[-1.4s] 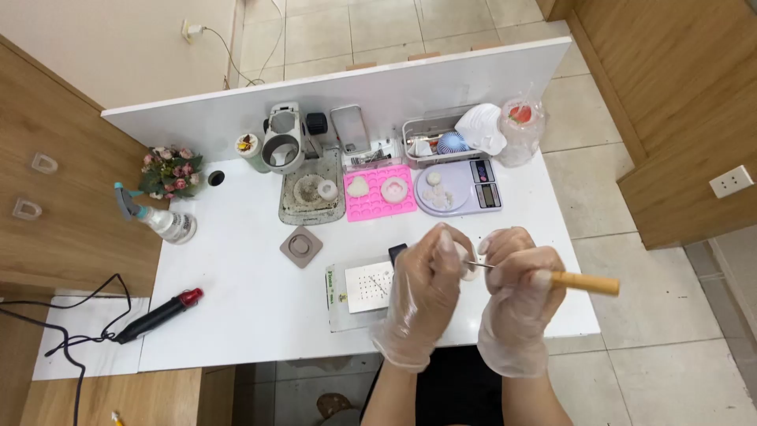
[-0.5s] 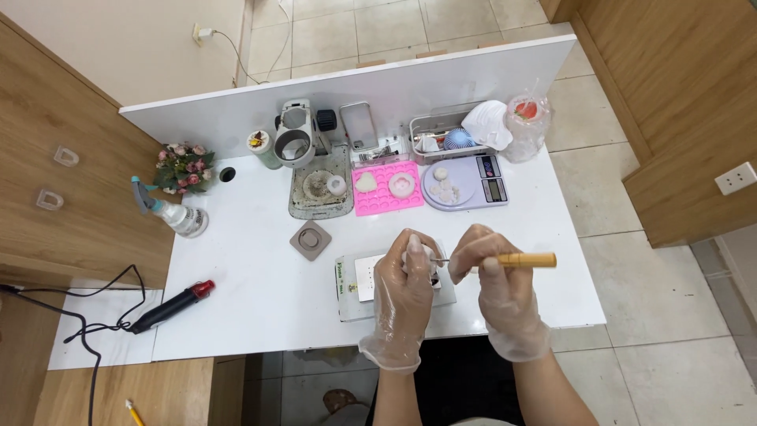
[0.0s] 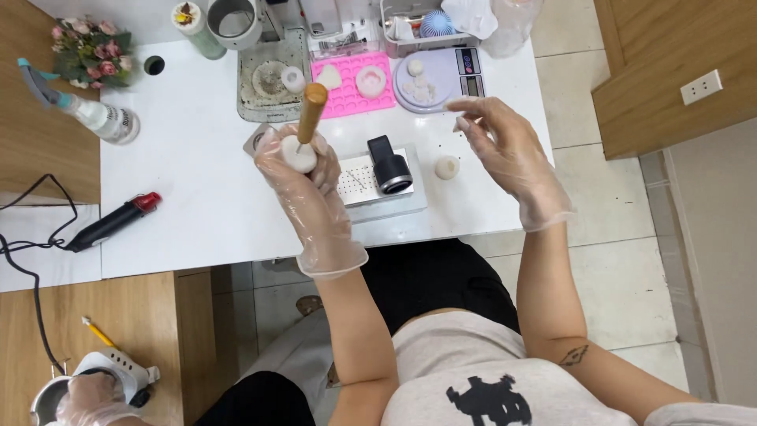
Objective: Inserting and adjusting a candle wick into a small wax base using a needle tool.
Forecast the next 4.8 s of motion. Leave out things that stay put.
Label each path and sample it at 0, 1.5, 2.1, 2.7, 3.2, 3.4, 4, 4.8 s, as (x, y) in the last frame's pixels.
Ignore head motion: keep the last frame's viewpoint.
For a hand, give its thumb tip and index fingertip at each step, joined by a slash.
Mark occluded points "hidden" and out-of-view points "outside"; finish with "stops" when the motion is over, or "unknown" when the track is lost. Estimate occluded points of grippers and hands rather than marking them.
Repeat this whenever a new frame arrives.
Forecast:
wooden-handled needle tool: (310, 118) (310, 146) (314, 148) (319, 146) (320, 146) (321, 146) (325, 142) (331, 138)
small white wax candle: (298, 154) (306, 175) (309, 174) (313, 173) (314, 173) (316, 173) (318, 168) (323, 164)
black device with silver-rimmed cylindrical head: (389, 167) (402, 157) (412, 149) (428, 146) (429, 148) (431, 150) (426, 159) (433, 153)
left hand: (265, 136)/(301, 137) (278, 159)/(308, 161) (283, 159)/(310, 161) (286, 157)/(315, 158) (288, 158)/(319, 161) (290, 157)/(318, 161) (293, 154)/(320, 154) (300, 146)/(325, 153)
right hand: (458, 122)/(449, 103) (406, 188)/(400, 145) (413, 159)/(411, 125) (441, 127)/(426, 124) (444, 132)/(429, 127) (445, 132)/(430, 130) (434, 148)/(425, 136) (439, 141)/(431, 134)

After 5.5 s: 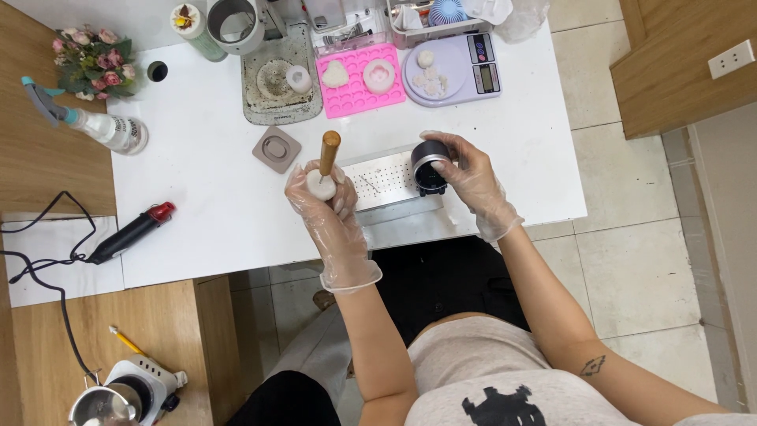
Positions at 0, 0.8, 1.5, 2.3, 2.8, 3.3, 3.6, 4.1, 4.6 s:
wooden-handled needle tool: (328, 156) (331, 158) (333, 157) (335, 157) (336, 157) (339, 158) (346, 156) (363, 159) (364, 156)
small white wax candle: (321, 185) (321, 186) (324, 186) (326, 186) (325, 186) (327, 187) (331, 184) (341, 186) (341, 184)
black device with silver-rimmed cylindrical head: (431, 167) (429, 169) (431, 171) (431, 172) (432, 170) (429, 170) (423, 170) (415, 183) (411, 182)
left hand: (296, 170)/(322, 173) (298, 172)/(326, 176) (300, 172)/(327, 174) (299, 171)/(332, 174) (301, 171)/(331, 177) (301, 171)/(332, 176) (304, 168)/(335, 176) (316, 168)/(349, 172) (316, 165)/(349, 169)
right hand: (432, 163)/(427, 138) (434, 156)/(427, 140) (435, 156)/(427, 142) (434, 157)/(428, 142) (432, 157)/(428, 141) (422, 171)/(426, 142) (417, 181)/(420, 147) (413, 196)/(406, 157) (411, 194)/(406, 156)

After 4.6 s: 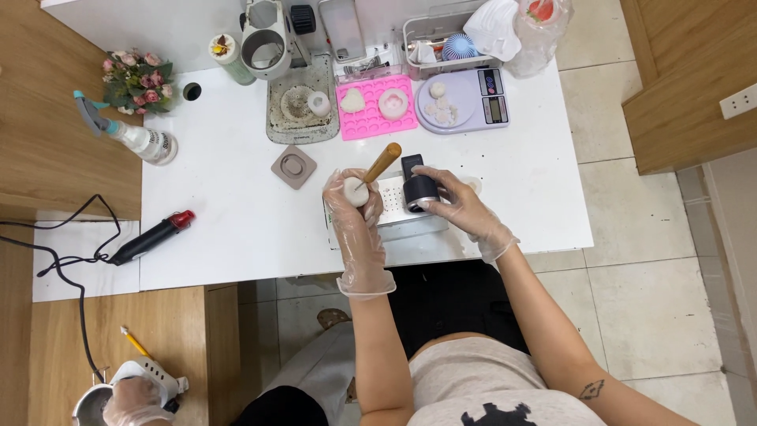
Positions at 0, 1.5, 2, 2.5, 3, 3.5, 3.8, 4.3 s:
wooden-handled needle tool: (377, 167) (429, 158) (473, 159) (486, 142) (494, 156) (495, 188) (503, 157) (488, 192)
small white wax candle: (355, 192) (390, 180) (414, 177) (424, 179) (427, 182) (434, 183) stops
black device with silver-rimmed cylindrical head: (419, 186) (429, 160) stops
left hand: (333, 174)/(363, 178) (366, 163)/(396, 170) (395, 158)/(424, 172) (404, 162)/(427, 180) (409, 161)/(436, 179) (420, 165)/(444, 183) (419, 164)/(443, 183) (413, 162)/(442, 182)
right hand: (420, 207)/(416, 172) (453, 159)/(449, 145) (502, 153)/(462, 144) (489, 132)/(458, 156) (487, 154)/(466, 165) (475, 185)/(461, 187) (504, 146)/(472, 170) (473, 180)/(461, 185)

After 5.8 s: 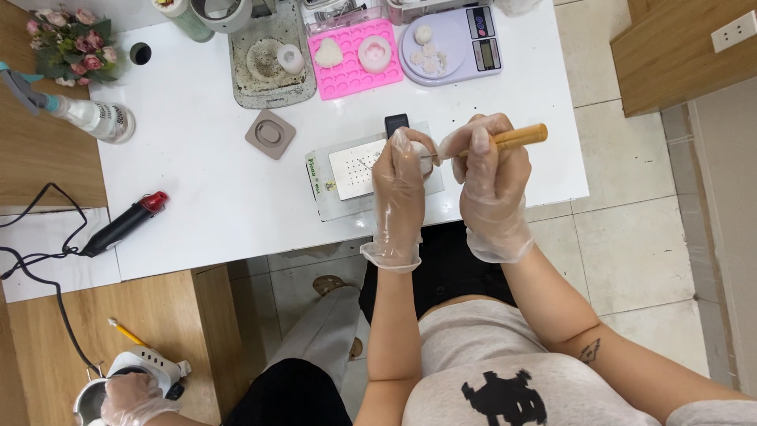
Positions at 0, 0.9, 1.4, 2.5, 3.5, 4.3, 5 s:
wooden-handled needle tool: (491, 142) (488, 160) (483, 164) (473, 173) (485, 155) (493, 170) (739, 110)
left hand: (400, 132)/(431, 158) (406, 136)/(437, 158) (393, 138)/(429, 166) (397, 140)/(433, 164) (405, 140)/(438, 161) (402, 143)/(434, 166) (376, 134)/(454, 170)
right hand: (482, 133)/(462, 146) (478, 139)/(462, 151) (463, 160)/(448, 169) (451, 168)/(442, 171) (466, 154)/(451, 161) (473, 169)/(453, 172) outside/(693, 131)

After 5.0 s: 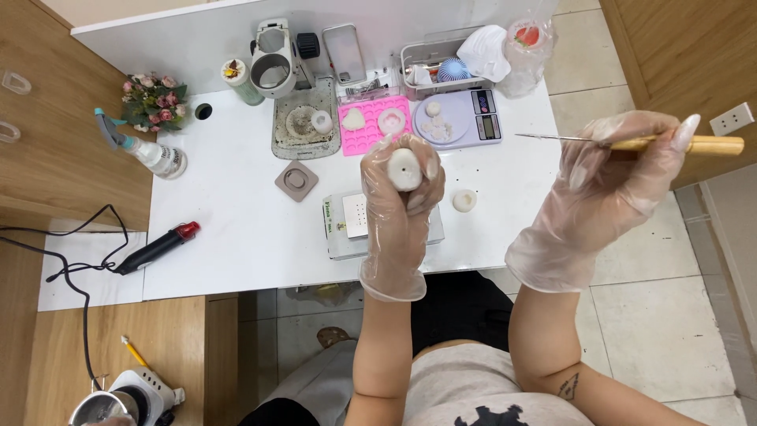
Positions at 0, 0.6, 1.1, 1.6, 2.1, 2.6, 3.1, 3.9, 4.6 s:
wooden-handled needle tool: (645, 143) (645, 217) (630, 225) (596, 188) (566, 190) (541, 202) (543, 194) (544, 210) (544, 204)
small white wax candle: (403, 169) (443, 170) (446, 173) (432, 159) (431, 172) (436, 174) (429, 179) (434, 182) (435, 182)
left hand: (365, 143)/(423, 174) (418, 127)/(459, 172) (433, 131)/(462, 188) (454, 151)/(434, 123) (452, 151)/(432, 150) (444, 145)/(431, 143) (470, 164)/(436, 159) (459, 160)/(436, 159) (458, 160)/(438, 158)
right hand: (692, 139)/(614, 159) (672, 222)/(612, 193) (660, 239)/(601, 207) (617, 183)/(566, 180) (581, 180)/(534, 178) (543, 205)/(505, 188) (550, 193)/(501, 185) (545, 218)/(504, 199) (541, 210)/(501, 194)

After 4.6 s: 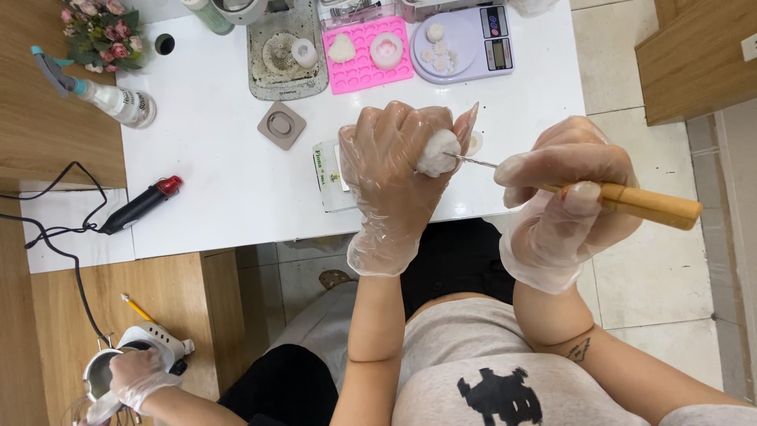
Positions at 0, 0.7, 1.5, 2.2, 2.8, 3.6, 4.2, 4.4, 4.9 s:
wooden-handled needle tool: (585, 191) (572, 198) (547, 156) (477, 163) (461, 128) hidden hidden hidden hidden
small white wax candle: (440, 153) (441, 150) (373, 121) (386, 122) (376, 121) (436, 141) (452, 152) (447, 151) (437, 163)
left hand: (469, 123)/(444, 123) (467, 125)/(441, 120) (344, 88)/(391, 112) (355, 89)/(419, 96) (354, 93)/(400, 92) (464, 110)/(440, 110) (503, 116)/(472, 119) (515, 117)/(482, 122) (520, 130)/(477, 142)
right hand: (587, 203)/(526, 171) (557, 207)/(523, 169) (564, 157)/(522, 140) (453, 156)/(444, 150) (451, 117)/(431, 119) (471, 123)/(440, 95) (494, 111)/(426, 96) (488, 128)/(444, 96) (476, 126)/(463, 154)

